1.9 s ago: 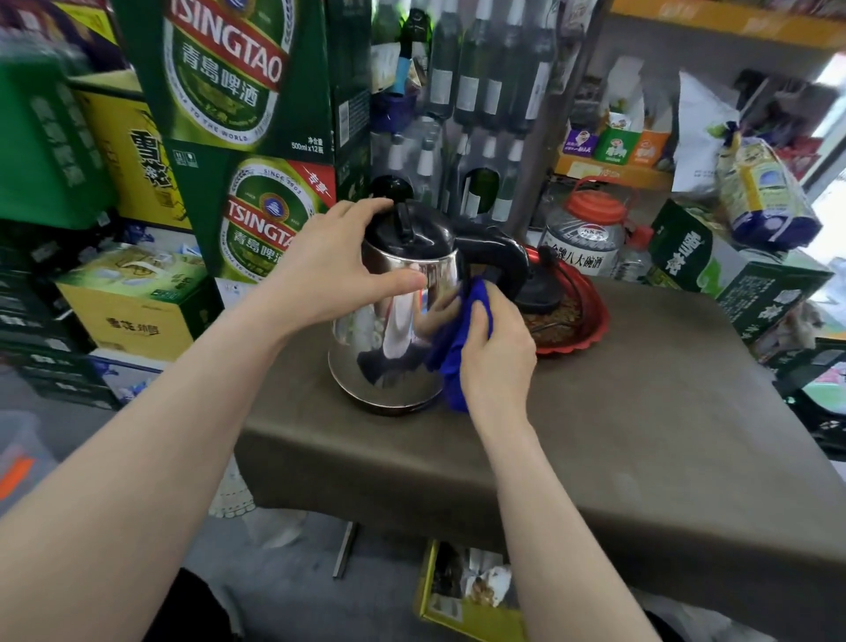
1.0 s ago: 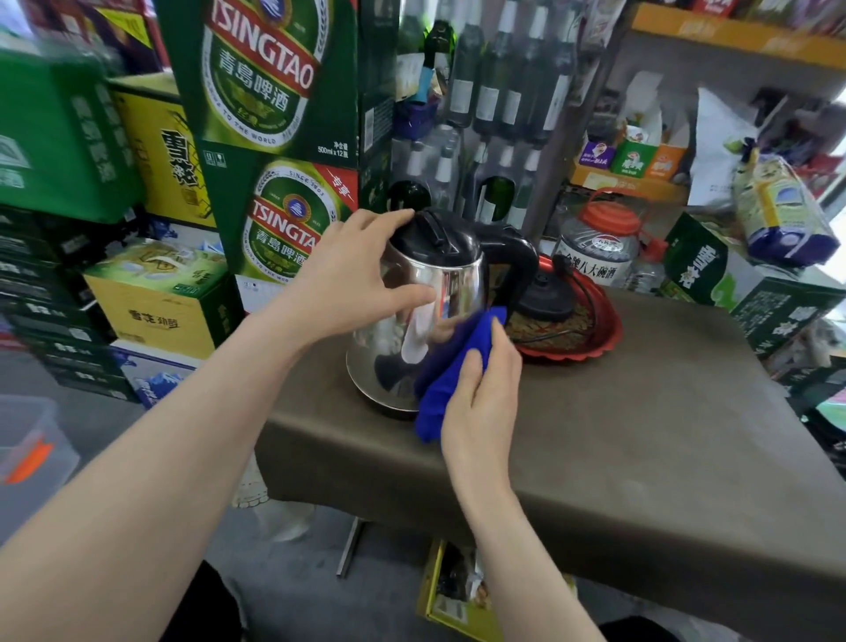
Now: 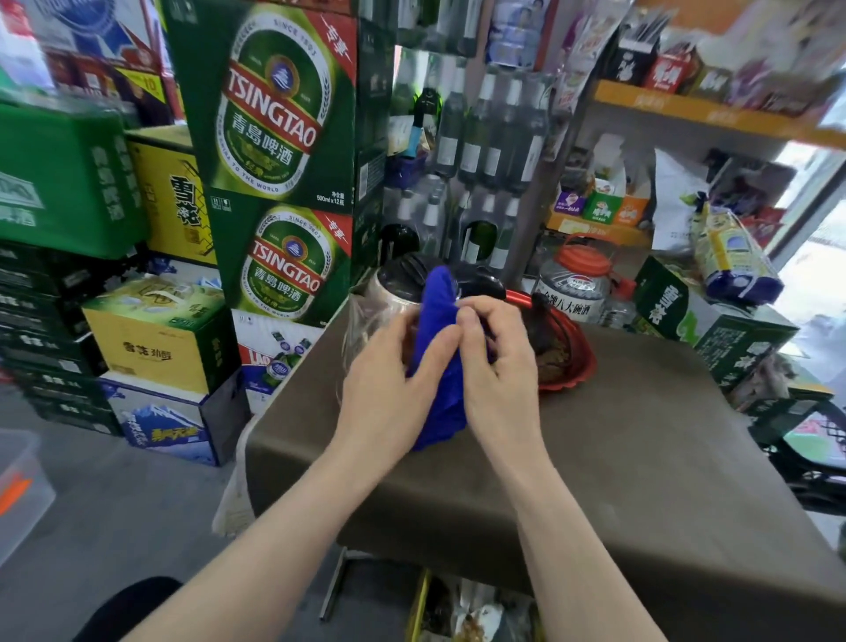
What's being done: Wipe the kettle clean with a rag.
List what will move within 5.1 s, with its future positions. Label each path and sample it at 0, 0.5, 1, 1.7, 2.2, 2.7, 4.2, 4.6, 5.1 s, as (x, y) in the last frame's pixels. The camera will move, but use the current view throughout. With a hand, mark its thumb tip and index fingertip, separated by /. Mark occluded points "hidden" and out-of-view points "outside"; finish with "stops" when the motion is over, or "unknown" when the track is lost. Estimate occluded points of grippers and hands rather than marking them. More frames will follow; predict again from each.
steel electric kettle with black handle: (403, 324) (398, 355) (389, 353) (385, 354) (400, 357) (411, 359) (409, 361) (425, 363) (435, 366)
blue rag: (439, 355) (335, 375) (349, 336) (323, 407) (333, 387) (347, 352) (337, 398) (390, 329) (376, 356)
left hand: (452, 329)/(442, 318) (338, 338)/(321, 331) (353, 354)/(326, 313) (309, 361)/(317, 360) (320, 341)/(333, 348) (338, 319)/(350, 306) (339, 358)/(346, 354) (383, 309)/(389, 271) (368, 338)/(374, 307)
right hand: (462, 318)/(449, 313) (459, 311)/(474, 291) (428, 317)/(452, 327) (450, 316)/(463, 312) (462, 276)/(468, 288) (466, 272)/(495, 263) (419, 290)/(451, 258) (465, 352)/(450, 266) (456, 313)/(463, 262)

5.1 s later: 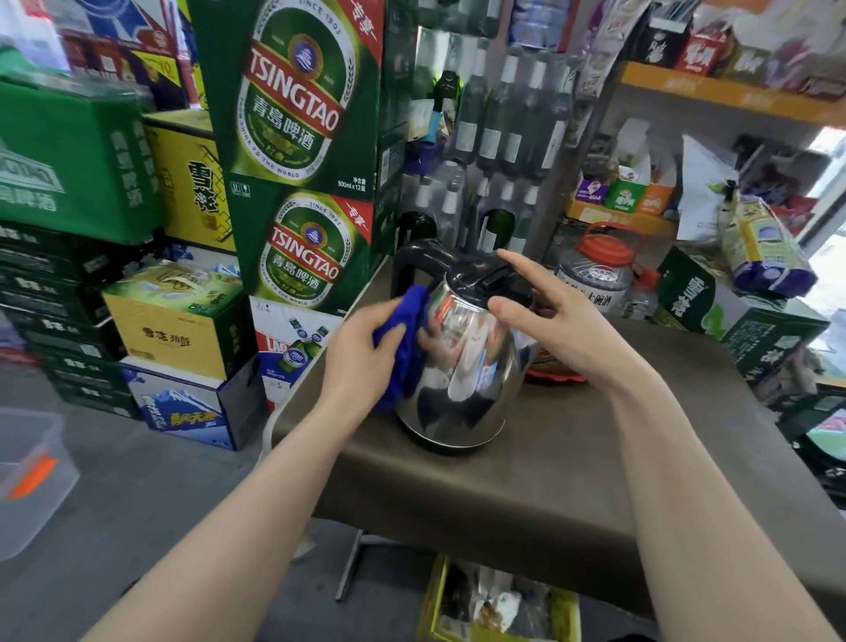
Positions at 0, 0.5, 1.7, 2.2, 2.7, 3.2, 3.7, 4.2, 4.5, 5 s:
steel electric kettle with black handle: (468, 355) (469, 354) (449, 375) (463, 337) (454, 304) (443, 266) (462, 288) (471, 306) (484, 350) (471, 359)
blue rag: (403, 344) (381, 404) (536, 378) (443, 389) (438, 377) (468, 332) (564, 344) (554, 346) (576, 325) (545, 368)
left hand: (396, 326)/(402, 295) (389, 377)/(392, 354) (404, 299)/(377, 302) (412, 240)/(377, 275) (380, 173)/(350, 232) (304, 141)/(305, 217) (286, 163)/(300, 221) (321, 178)/(328, 228) (383, 212)/(363, 255) (408, 249)/(421, 248)
right hand: (491, 301)/(497, 248) (500, 298)/(502, 249) (567, 323)/(564, 357) (438, 436)/(422, 388) (431, 403)/(411, 377) (430, 381)/(446, 314) (570, 312)/(557, 302) (563, 312)/(545, 300) (593, 292)/(577, 274) (564, 344)/(562, 316)

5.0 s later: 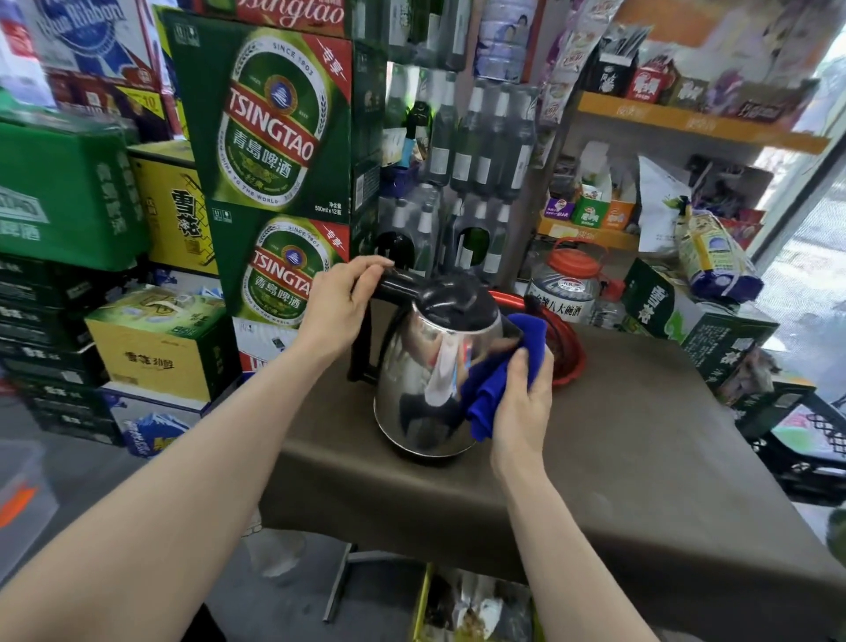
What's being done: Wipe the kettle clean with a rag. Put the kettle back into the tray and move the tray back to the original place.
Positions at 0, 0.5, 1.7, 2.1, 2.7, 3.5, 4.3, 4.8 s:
steel electric kettle with black handle: (438, 368) (431, 372) (397, 364) (372, 333) (386, 357) (392, 376) (430, 344) (527, 260)
blue rag: (504, 373) (469, 414) (451, 367) (405, 398) (453, 352) (545, 436) (549, 452) (549, 452)
left hand: (375, 268)/(389, 267) (466, 369)/(422, 269) (451, 324)/(416, 281) (378, 268)/(358, 263) (403, 303)/(389, 267) (415, 346)/(390, 266) (430, 333)/(409, 297) (516, 230)/(501, 218)
right hand: (520, 350)/(516, 324) (473, 416)/(485, 377) (452, 351)/(466, 317) (396, 409)/(414, 357) (470, 324)/(467, 309) (557, 401)/(569, 391) (522, 301)/(529, 284) (610, 233)/(624, 225)

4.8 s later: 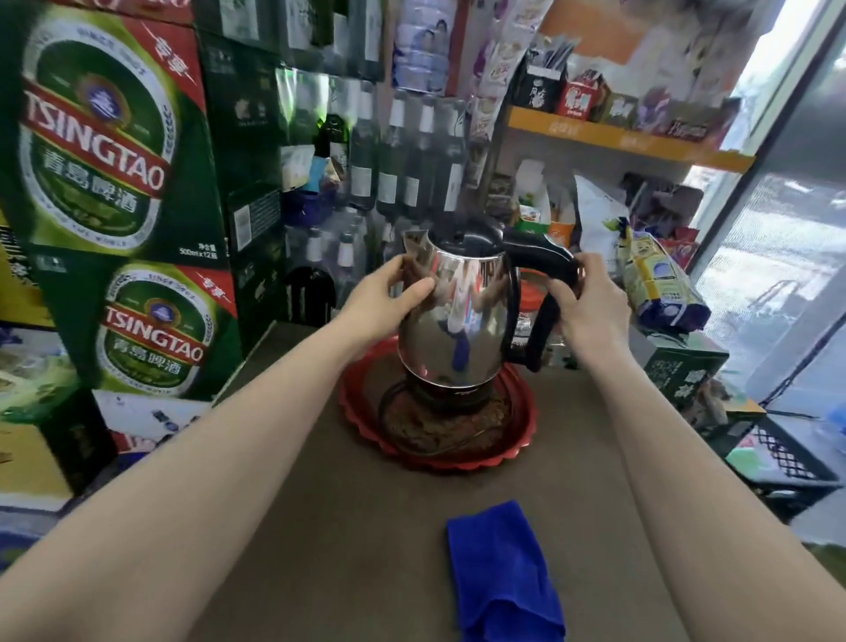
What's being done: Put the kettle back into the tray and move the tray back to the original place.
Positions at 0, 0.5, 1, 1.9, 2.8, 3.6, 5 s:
steel electric kettle with black handle: (459, 307) (467, 320) (471, 319) (463, 322) (461, 324) (444, 275) outside
round red tray: (440, 408) (440, 408) (440, 408) (440, 408) (437, 406) (402, 339) hidden
black kettle base with cord: (447, 389) (447, 389) (447, 389) (442, 395) (441, 396) (419, 352) outside
left hand: (437, 280)/(421, 261) (447, 299)/(424, 275) (450, 301)/(434, 278) (410, 402)/(403, 350) (362, 379)/(344, 366) (291, 289)/(274, 262) unknown
right hand: (553, 278)/(569, 266) (544, 300)/(559, 290) (542, 322)/(559, 319) (525, 334)/(551, 320) (522, 387)/(522, 397) (527, 336)/(522, 332) outside

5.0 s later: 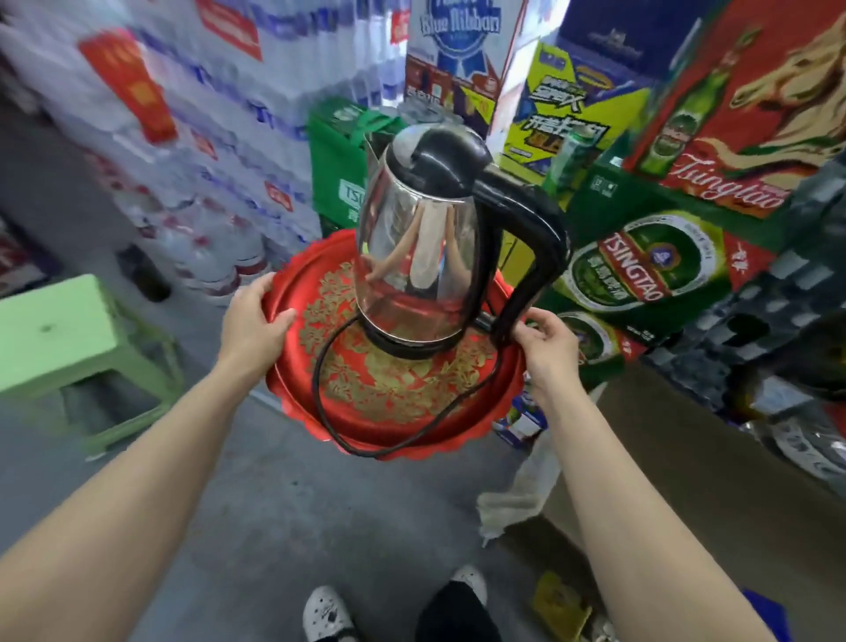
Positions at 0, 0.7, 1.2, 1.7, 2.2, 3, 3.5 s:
steel electric kettle with black handle: (426, 241) (31, 149) outside outside outside outside outside
round red tray: (397, 347) (66, 266) outside outside outside outside outside
black kettle base with cord: (410, 338) (98, 256) outside outside outside outside outside
left hand: (293, 315)/(277, 279) outside outside outside outside outside outside
right hand: (511, 324)/(514, 315) (172, 201)/(180, 192) outside outside outside outside outside

